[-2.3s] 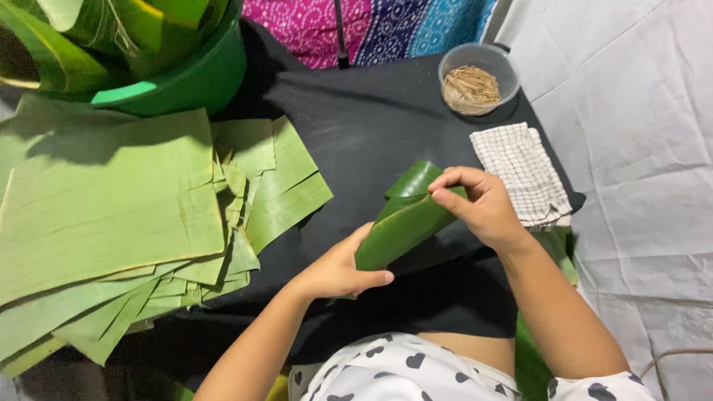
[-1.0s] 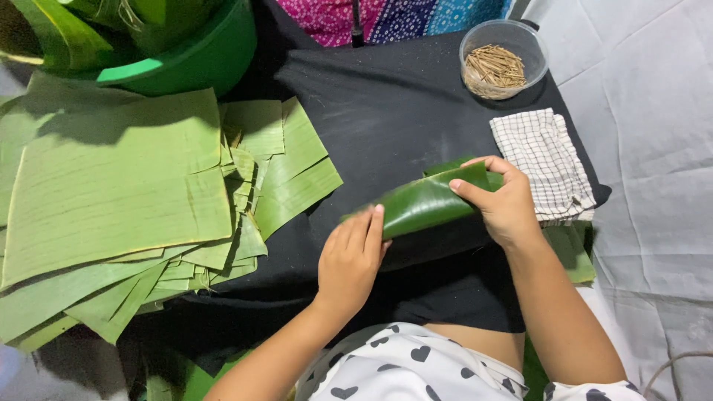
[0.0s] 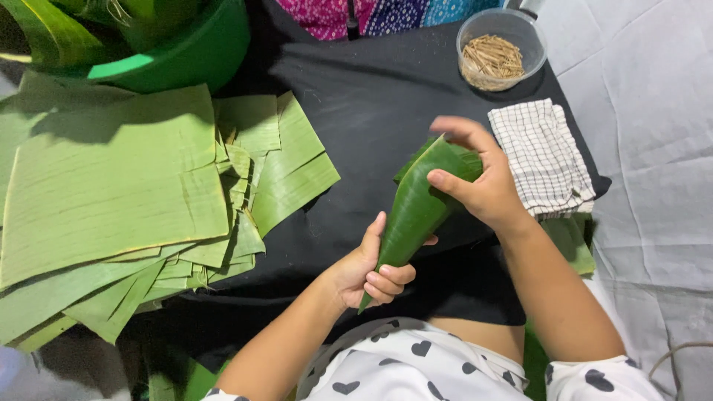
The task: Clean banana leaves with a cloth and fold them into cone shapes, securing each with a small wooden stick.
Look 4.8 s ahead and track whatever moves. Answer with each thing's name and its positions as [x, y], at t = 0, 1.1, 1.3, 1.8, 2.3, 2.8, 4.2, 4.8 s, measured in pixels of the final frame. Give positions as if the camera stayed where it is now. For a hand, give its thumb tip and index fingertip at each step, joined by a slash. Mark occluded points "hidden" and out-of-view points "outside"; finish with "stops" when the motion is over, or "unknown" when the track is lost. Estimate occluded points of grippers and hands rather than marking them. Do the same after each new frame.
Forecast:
glossy banana leaf with torn strip: [423, 203] [434, 189] [426, 186] [436, 190] [430, 193] [435, 225] [423, 187] [415, 191]
left hand: [377, 211]/[431, 242] [385, 230]/[404, 250] [380, 222]/[400, 248] [390, 238]/[372, 210] [375, 232]/[358, 204] [384, 253]/[411, 246] [376, 225]/[402, 229] [377, 210]/[405, 249]
right hand: [429, 172]/[441, 116] [398, 241]/[393, 217] [387, 247]/[383, 212] [490, 181]/[480, 143] [478, 222]/[459, 176] [452, 200]/[449, 192] [457, 225]/[448, 176] [389, 242]/[391, 211]

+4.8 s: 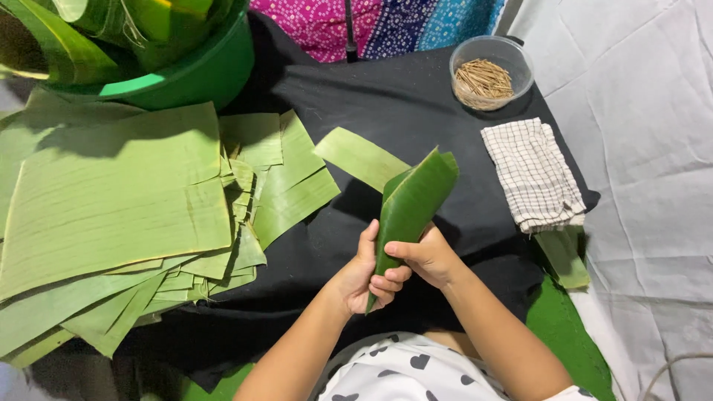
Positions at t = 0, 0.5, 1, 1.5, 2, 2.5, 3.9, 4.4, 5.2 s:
glossy banana leaf with torn strip: [412, 200] [407, 195] [203, 196] [116, 218] [162, 195] [139, 189] hidden hidden [125, 187]
pale rounded banana leaf piece: hidden hidden hidden hidden hidden hidden [133, 287] [122, 288] [261, 300]
stack of cut banana leaves: [128, 217] [128, 217] [128, 217] [128, 217] [128, 217] [128, 217] [95, 184] [73, 184] [126, 224]
left hand: [376, 219]/[403, 257] [346, 254]/[335, 212] [33, 220]/[50, 224] [197, 319]/[164, 249] [110, 227]/[38, 194] [2, 200]/outside [65, 205]/[75, 179] [64, 209]/[71, 181] [128, 270]/[134, 235]
right hand: [388, 251]/[389, 221] [480, 182]/[437, 151] [205, 183]/[196, 186] [262, 249]/[263, 234] [249, 257]/[247, 239] [174, 214]/[174, 223] [215, 241]/[201, 229] [164, 270]/[161, 270] [343, 245]/[328, 211]

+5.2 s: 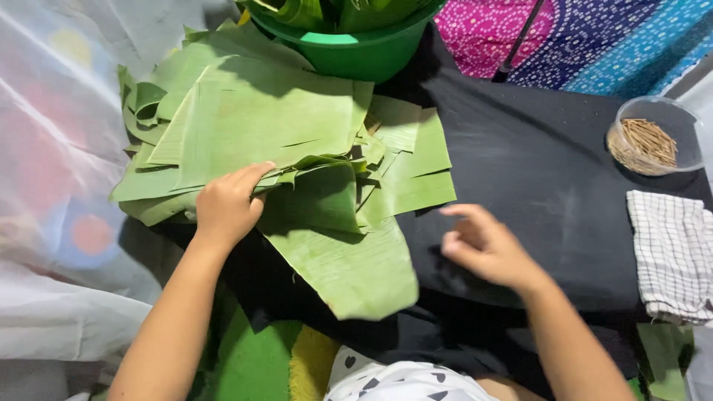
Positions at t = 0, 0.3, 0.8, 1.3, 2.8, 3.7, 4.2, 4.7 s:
pale rounded banana leaf piece: [351, 267] [339, 253] [349, 265] [405, 271] [341, 102] [304, 130] stops
pale oblong banana leaf piece: hidden hidden hidden hidden [358, 271] [374, 282] [525, 232] [541, 240]
stack of cut banana leaves: [278, 156] [281, 155] [281, 164] [284, 172] stops
left hand: [251, 196]/[269, 168] [257, 195]/[271, 169] [259, 203]/[280, 175] [326, 252]/[340, 220] [275, 134]/[283, 118] [347, 237]/[360, 218] [417, 252]/[426, 240] [470, 264]/[478, 248]
right hand: [446, 249]/[442, 212] [398, 303]/[367, 268] [382, 287]/[385, 266] [452, 293]/[442, 288] [447, 224]/[443, 204] [429, 294]/[419, 302] [603, 240]/[607, 235] [613, 246]/[616, 237]

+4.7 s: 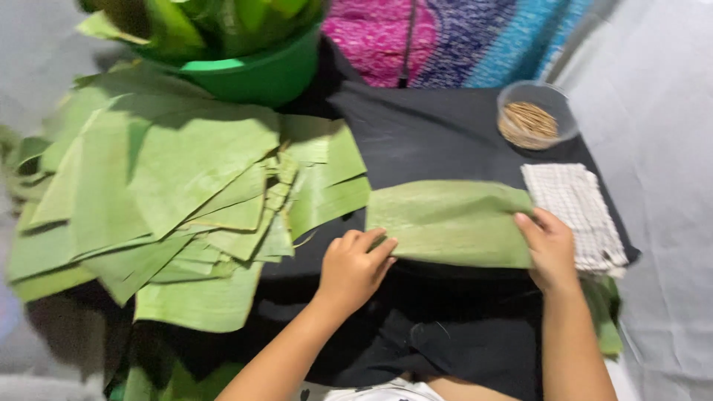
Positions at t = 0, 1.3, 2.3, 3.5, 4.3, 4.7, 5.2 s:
pale oblong banana leaf piece: [449, 223] [162, 171] hidden hidden hidden hidden hidden
squarish banana leaf piece: [198, 303] [214, 227] [217, 85] [178, 152] stops
long ribbed rectangular banana leaf: hidden hidden hidden hidden [196, 216] [214, 196] [213, 206]
stack of cut banana leaves: [178, 195] [155, 192] [181, 192] [187, 191] [155, 147] [143, 127] [152, 133]
left hand: [391, 259]/[394, 242] [129, 231]/[141, 221] [162, 191]/[137, 150] [170, 281]/[187, 223] [113, 161]/[143, 125] [113, 141]/[134, 104] [117, 148]/[141, 112]
right hand: [517, 216]/[519, 207] [263, 232]/[223, 211] [229, 51]/[224, 38] [269, 231]/[234, 206] [249, 208]/[242, 200] [242, 207]/[233, 205] [265, 237]/[264, 224]

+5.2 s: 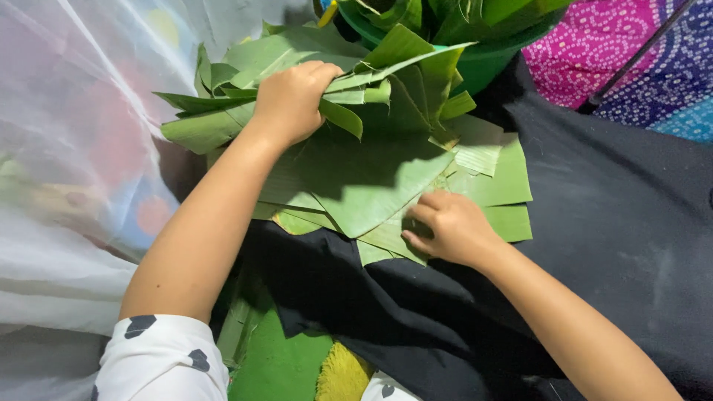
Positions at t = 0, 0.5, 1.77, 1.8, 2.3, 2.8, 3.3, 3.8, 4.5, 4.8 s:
long ribbed rectangular banana leaf: [368, 184] [372, 176] [675, 277] [675, 277] [675, 277] [675, 277] [675, 277] [675, 277] [705, 276] [658, 317]
stack of cut banana leaves: [340, 98] [341, 101] [360, 164] stops
white checked cloth: hidden outside outside outside outside [620, 259] outside outside outside outside
left hand: [305, 104]/[338, 75] [305, 107]/[338, 76] [509, 273]/[514, 236] [518, 272]/[521, 233] [511, 286]/[505, 247] [499, 286]/[498, 253] [510, 291]/[501, 245] [516, 317]/[488, 244] [527, 206]/[532, 199] [523, 251]/[535, 249]
right hand: [406, 232]/[411, 218] [418, 196]/[420, 202] outside outside outside [516, 242]/[505, 213] [567, 244]/[592, 211] [676, 269]/[678, 241] outside [676, 276]/[698, 239]

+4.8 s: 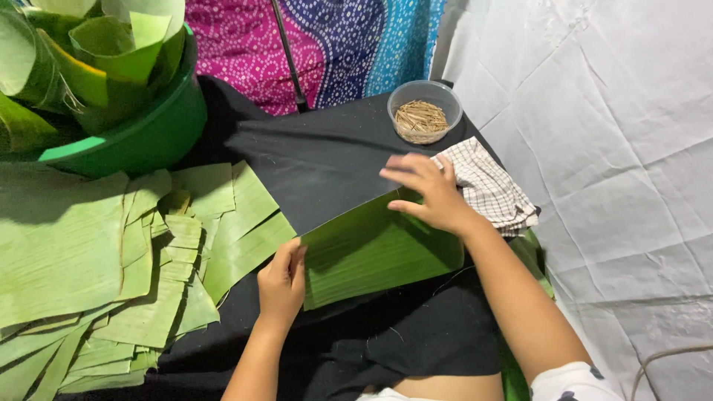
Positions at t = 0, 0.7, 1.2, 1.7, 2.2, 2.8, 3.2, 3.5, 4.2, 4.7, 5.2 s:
long ribbed rectangular banana leaf: [379, 247] [371, 261] [381, 255] [380, 244] [338, 194] stops
white checked cloth: [490, 187] [490, 187] [490, 187] [490, 187] [490, 187] [314, 213] [299, 203] [365, 177] [393, 211] [477, 192] [477, 192]
left hand: [297, 254]/[304, 246] [286, 259]/[292, 251] [306, 256]/[314, 248] [294, 256]/[291, 251] [288, 245]/[251, 212] [305, 264]/[285, 241] [303, 269]/[285, 243] [301, 271]/[284, 242] [314, 282]/[284, 240] [308, 270]/[285, 232] [294, 265]/[289, 234]
right hand: [387, 207]/[382, 174] [438, 158]/[432, 196] [453, 156]/[433, 191] [371, 211]/[355, 243] [483, 217]/[495, 189] [325, 212]/[347, 195] [290, 206]/[287, 181] [353, 173]/[361, 144] [382, 196]/[376, 174] [400, 217]/[388, 192] [360, 237]/[353, 213]

